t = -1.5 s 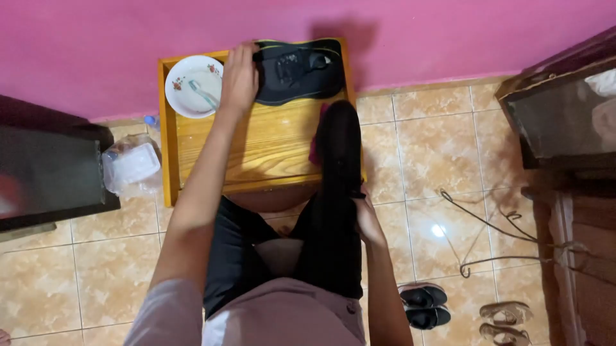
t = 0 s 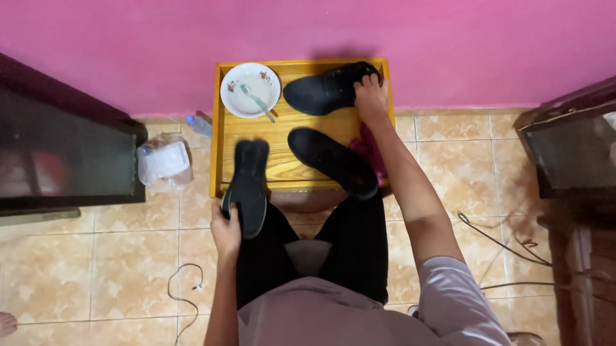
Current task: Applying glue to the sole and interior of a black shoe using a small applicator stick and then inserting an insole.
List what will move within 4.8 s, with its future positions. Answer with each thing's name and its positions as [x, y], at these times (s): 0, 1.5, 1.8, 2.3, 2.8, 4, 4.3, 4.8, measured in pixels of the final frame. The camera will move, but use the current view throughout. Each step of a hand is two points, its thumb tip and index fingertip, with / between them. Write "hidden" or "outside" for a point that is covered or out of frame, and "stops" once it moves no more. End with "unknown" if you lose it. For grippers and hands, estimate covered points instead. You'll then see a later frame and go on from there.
black lace-up shoe: [333, 162] [316, 128] [338, 89] [338, 83] [330, 85] [338, 85] stops
black lace-up shoe: [330, 89] [373, 93] [376, 96] [371, 96] stops
black insole: [244, 186] [238, 168] stops
black insole: [252, 189] [246, 169] [246, 169] [246, 169] [246, 169] [246, 169] [249, 168] [277, 173]
left hand: [232, 202]/[227, 204] [337, 105]/[312, 92] [351, 63]/[351, 47] [357, 73]/[363, 60] [355, 67]/[355, 54] [280, 160]/[271, 150] [261, 211]/[241, 185] [270, 215]/[270, 211]
right hand: [357, 101]/[357, 86] [393, 78]/[397, 70] [400, 92]/[400, 82] [385, 94]/[390, 79] [390, 102]/[394, 99] [355, 172]/[363, 152] [343, 189]/[340, 174] [282, 190]/[279, 193]

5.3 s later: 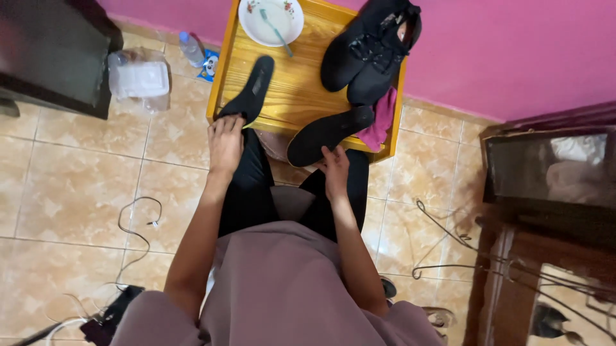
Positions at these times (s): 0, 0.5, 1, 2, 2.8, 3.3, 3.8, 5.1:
black insole: [249, 94] [293, 116] [288, 113] [283, 109] [300, 107] stops
black insole: [328, 134] [338, 134] [307, 61] [297, 51] stops
light green toothbrush applicator: [276, 33] [276, 33] [276, 33] [275, 29] [287, 38] [296, 91] [279, 136] [311, 126]
left hand: [240, 134]/[244, 123] [268, 118]/[273, 117] [261, 113]/[263, 100] [244, 101]/[251, 86] [256, 101]/[258, 93] [254, 99]/[249, 93] [260, 106]/[257, 97] [256, 105]/[255, 101]
right hand: [323, 147]/[326, 141] [349, 142]/[352, 130] [314, 64]/[316, 58] [286, 40]/[295, 41] [295, 50]/[288, 51] [309, 115]/[304, 110] [288, 164]/[291, 145] [318, 136]/[319, 132]

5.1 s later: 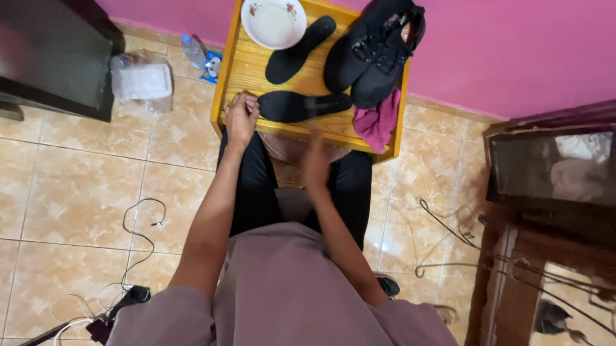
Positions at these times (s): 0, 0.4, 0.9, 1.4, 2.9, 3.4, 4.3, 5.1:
light green toothbrush applicator: [313, 126] [286, 126] [271, 136] [306, 140] [347, 123] [324, 129] [280, 125] [317, 119]
right hand: [321, 136]/[321, 131] [284, 149]/[283, 136] [276, 158]/[279, 148] [313, 163]/[317, 149] [341, 146]/[348, 134] [320, 151]/[328, 136] [293, 147]/[295, 130] [314, 143]/[314, 125]

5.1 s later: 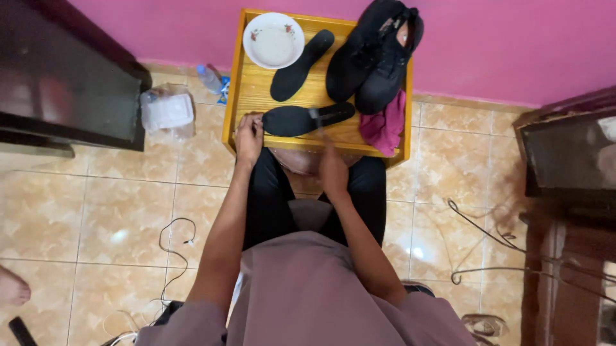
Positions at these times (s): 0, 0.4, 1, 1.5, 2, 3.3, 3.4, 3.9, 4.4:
light green toothbrush applicator: [320, 132] [339, 137] [315, 145] [348, 133] [322, 135] [341, 132] [319, 137] [347, 137] [353, 137]
right hand: [319, 155]/[317, 138] [338, 163]/[339, 146] [328, 171]/[326, 152] [346, 159]/[346, 140] [324, 155]/[329, 138] [335, 158]/[338, 142] [322, 165]/[323, 150] [345, 167]/[344, 148] [350, 171]/[356, 155]

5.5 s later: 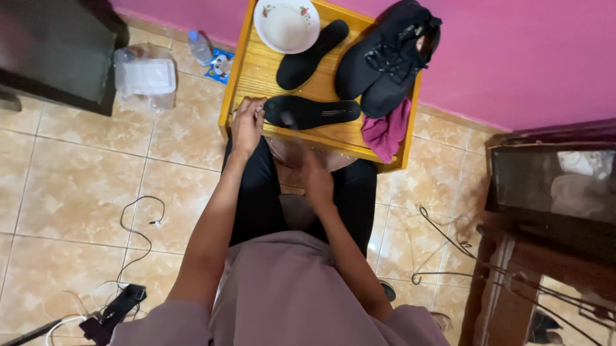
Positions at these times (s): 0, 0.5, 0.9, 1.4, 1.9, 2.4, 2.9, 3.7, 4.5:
light green toothbrush applicator: [296, 136] [286, 135] [313, 131] [351, 133] [360, 130] [344, 128] [330, 133] [292, 136] [299, 129]
right hand: [307, 161]/[306, 144] [296, 163]/[296, 143] [314, 161]/[313, 139] [341, 157]/[345, 135] [351, 162]/[357, 139] [336, 153]/[339, 133] [330, 157]/[333, 139] [298, 165]/[299, 149] [304, 153]/[305, 133]

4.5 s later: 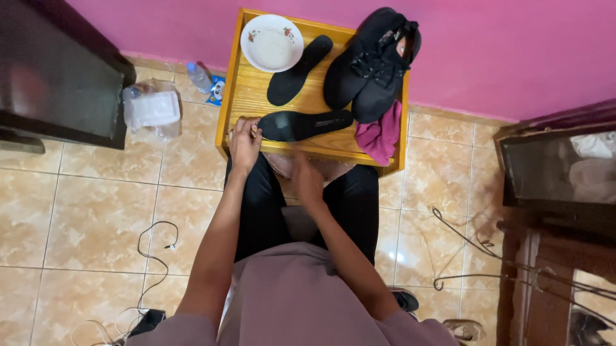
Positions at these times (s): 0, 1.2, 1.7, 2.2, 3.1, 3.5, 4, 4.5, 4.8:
light green toothbrush applicator: [290, 141] [332, 148] [300, 153] [321, 142] [278, 141] [342, 145] [319, 147] [296, 156] [341, 145]
left hand: [261, 132]/[260, 118] [263, 132]/[263, 117] [263, 133]/[263, 118] [262, 133]/[262, 118] [261, 128]/[261, 118] [259, 115]/[258, 110] [260, 119]/[260, 113] [261, 127]/[259, 120] [261, 127]/[262, 119]
right hand: [297, 163]/[296, 144] [337, 174]/[338, 158] [316, 175]/[315, 164] [321, 164]/[322, 152] [290, 160]/[287, 142] [338, 174]/[342, 155] [324, 181]/[321, 164] [315, 181]/[310, 164] [340, 172]/[341, 161]

